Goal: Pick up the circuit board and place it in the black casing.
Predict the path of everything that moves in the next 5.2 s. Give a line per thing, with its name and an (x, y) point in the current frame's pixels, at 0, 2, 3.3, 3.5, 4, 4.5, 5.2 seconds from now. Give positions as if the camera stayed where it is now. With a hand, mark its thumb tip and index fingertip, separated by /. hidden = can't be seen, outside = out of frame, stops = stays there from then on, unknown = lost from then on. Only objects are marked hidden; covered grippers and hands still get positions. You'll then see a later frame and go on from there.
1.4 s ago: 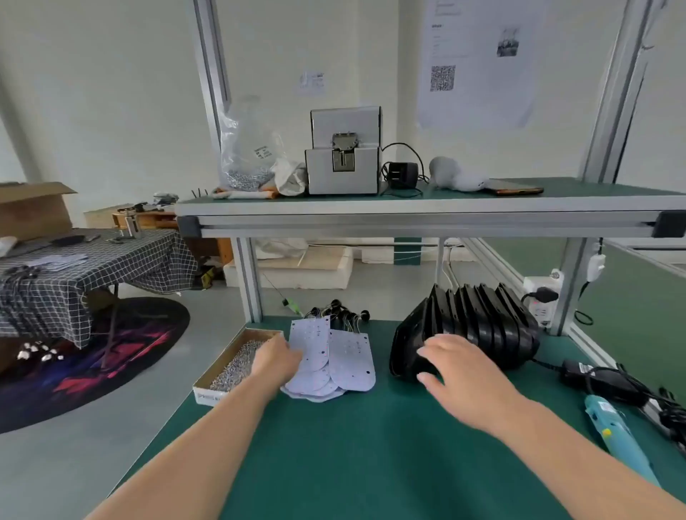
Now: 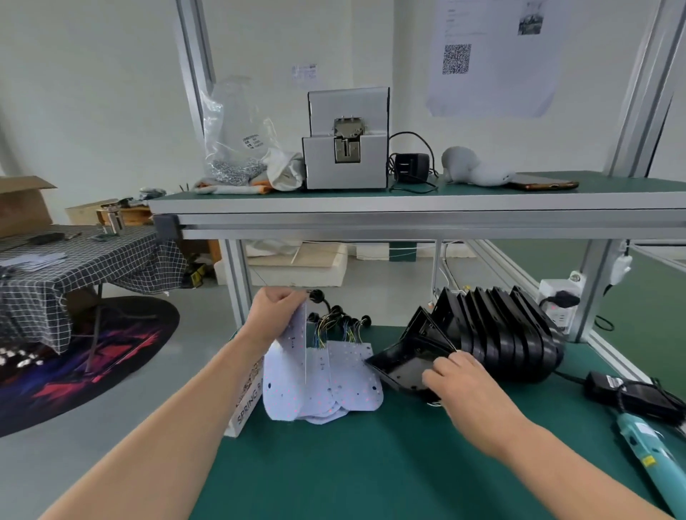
white LED circuit board with cable: (285, 367) outside outside outside outside outside outside
black plastic casing: (405, 367) outside outside outside outside (448, 511) outside
left hand: (301, 298)/(288, 313) outside (438, 477)/(405, 474) (428, 506)/(393, 482) (395, 454)/(383, 475) (385, 440)/(376, 462) (399, 443)/(402, 484)
right hand: (466, 415)/(438, 401) (452, 372)/(440, 371) (637, 264)/(591, 308) (637, 285)/(596, 329) outside/(641, 279) outside/(674, 283) outside/(671, 283)

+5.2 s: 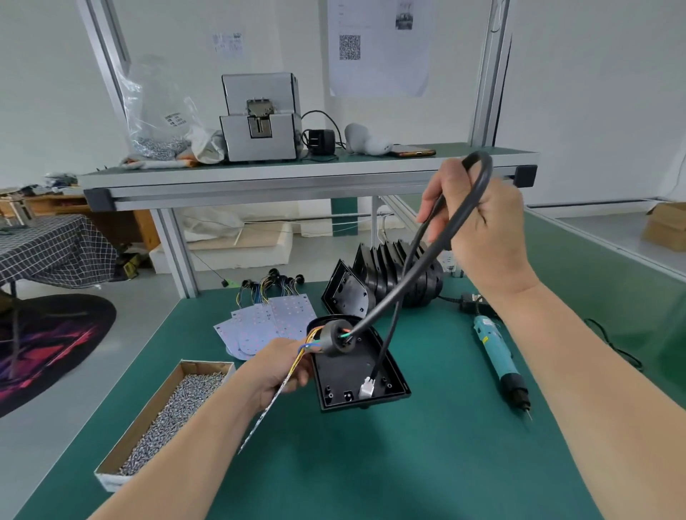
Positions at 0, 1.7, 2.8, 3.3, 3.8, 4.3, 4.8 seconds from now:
white LED circuit board with cable: (270, 405) (342, 386) (290, 408) (364, 444) (391, 431) (393, 433) (377, 432)
black plastic casing: (357, 367) (278, 316) (331, 317) (330, 354) (340, 347) (341, 372) (331, 371)
left hand: (316, 346)/(315, 365) (294, 348)/(291, 346) unknown
right hand: (451, 159)/(426, 200) (349, 304)/(354, 260) (367, 310)/(368, 314) (367, 323)/(367, 312) (367, 314)/(361, 301) (355, 326)/(351, 320) (406, 320)/(393, 325)

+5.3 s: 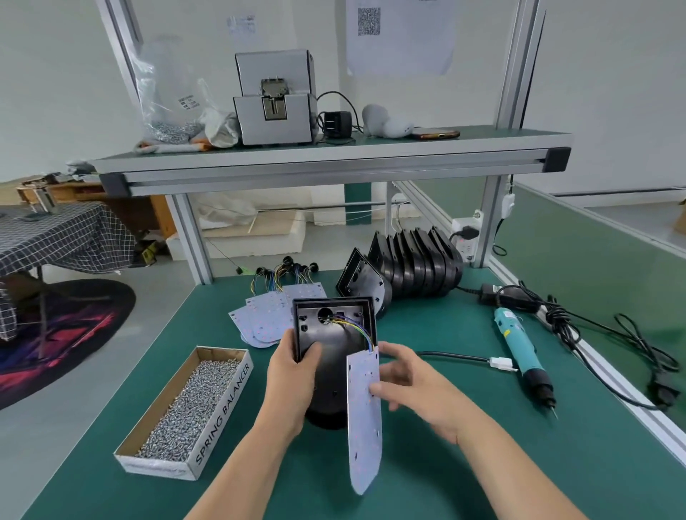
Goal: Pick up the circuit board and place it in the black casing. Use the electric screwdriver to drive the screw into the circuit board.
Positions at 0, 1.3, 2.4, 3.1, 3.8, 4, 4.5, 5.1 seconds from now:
white LED circuit board with cable: (364, 418) (347, 383) (338, 392) (337, 395) (323, 385) (336, 395) hidden hidden
black plastic casing: (332, 362) (347, 386) (339, 393) (339, 396) (323, 387) (330, 396) (308, 393) (311, 392)
left hand: (317, 346)/(318, 331) (341, 358)/(331, 329) (324, 330)/(323, 306) (333, 338)/(326, 312) (318, 353)/(314, 333) (325, 365)/(319, 342) (286, 375)/(283, 352) (281, 381)/(281, 353)
right hand: (367, 390)/(372, 349) (398, 313)/(396, 278) (353, 344)/(351, 348) (344, 363)/(345, 371) (355, 333)/(344, 333) (365, 354)/(347, 315) (346, 359)/(348, 341) (351, 324)/(366, 332)

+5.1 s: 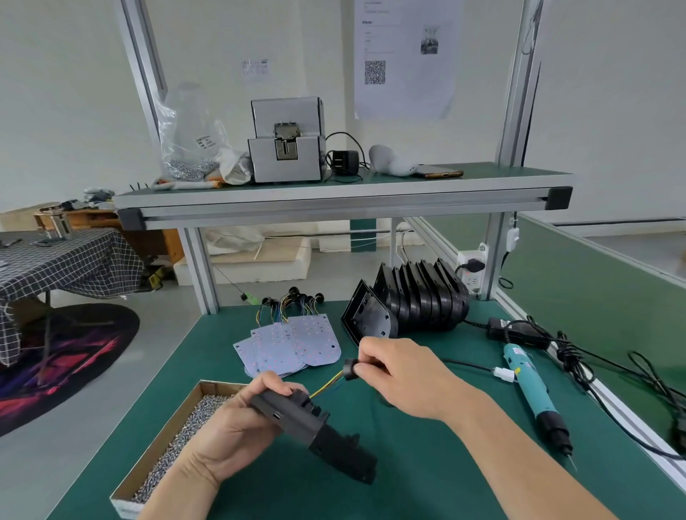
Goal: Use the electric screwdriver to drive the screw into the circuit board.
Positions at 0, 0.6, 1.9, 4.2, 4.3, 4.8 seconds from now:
white LED circuit board with cable: hidden hidden hidden (321, 438) (357, 425) (371, 426)
black plastic casing: (316, 434) (337, 438) (345, 420) (332, 414) (353, 426) (374, 427)
left hand: (285, 422)/(286, 391) (344, 368)/(345, 334) (328, 366)/(322, 321) (346, 364)/(353, 371) (357, 356)/(353, 344) (369, 385)/(367, 365)
right hand: (357, 362)/(373, 371) (330, 360)/(345, 370) (354, 361)/(363, 379) (358, 363)/(355, 353) (365, 375)/(353, 361) (385, 400)/(368, 358)

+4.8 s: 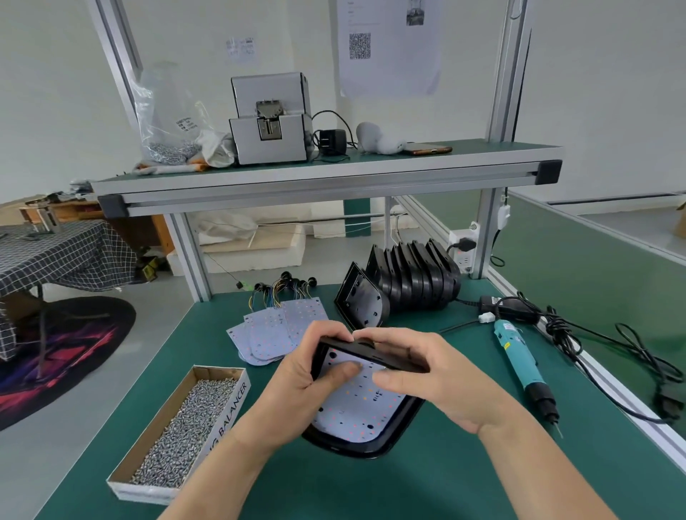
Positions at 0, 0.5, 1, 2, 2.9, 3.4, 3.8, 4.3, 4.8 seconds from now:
white LED circuit board with cable: (359, 401) (365, 423) (367, 434) (379, 443) stops
black plastic casing: (361, 401) (366, 424) (369, 434) (381, 442) stops
teal electric screwdriver: (525, 368) (525, 368) (525, 368) (525, 368) hidden hidden hidden (473, 368) (488, 329)
small silver screws: hidden hidden hidden (189, 408) hidden hidden (192, 391) (280, 370) (401, 389)
left hand: (358, 362)/(355, 343) (360, 372)/(355, 353) (297, 370)/(302, 384) (189, 411)/(189, 408) unknown
right hand: (373, 376)/(356, 335) (375, 382)/(360, 342) (392, 431)/(395, 407) (471, 362)/(485, 350) unknown

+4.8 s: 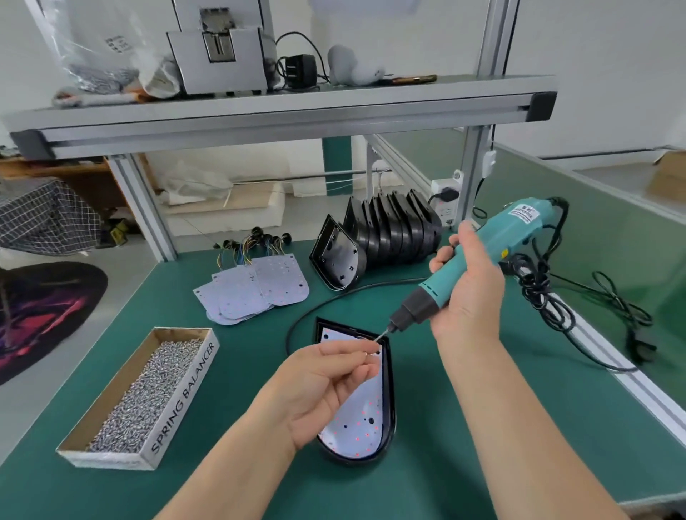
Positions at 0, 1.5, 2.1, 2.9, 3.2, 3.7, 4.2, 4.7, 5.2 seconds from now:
teal electric screwdriver: (472, 263) (504, 260) (444, 271) (428, 270) (418, 269) (418, 273) (513, 278) (528, 324) (514, 332)
small silver screws: (374, 343) (367, 340) hidden hidden hidden hidden hidden (336, 352) (363, 353)
left hand: (364, 363)/(378, 354) (362, 332)/(370, 337) (377, 364)/(359, 362) (375, 363)/(362, 361) (373, 362)/(362, 363) (376, 363)/(368, 353) (374, 366)/(356, 365) (328, 359)/(343, 346) (358, 354)/(363, 355)
right hand: (455, 225)/(458, 237) (464, 237)/(472, 253) (418, 257)/(425, 270) (406, 260)/(413, 272) (397, 261)/(404, 273) (396, 265)/(407, 283) (468, 241)/(475, 256) (485, 266)/(489, 283) (483, 257)/(487, 277)

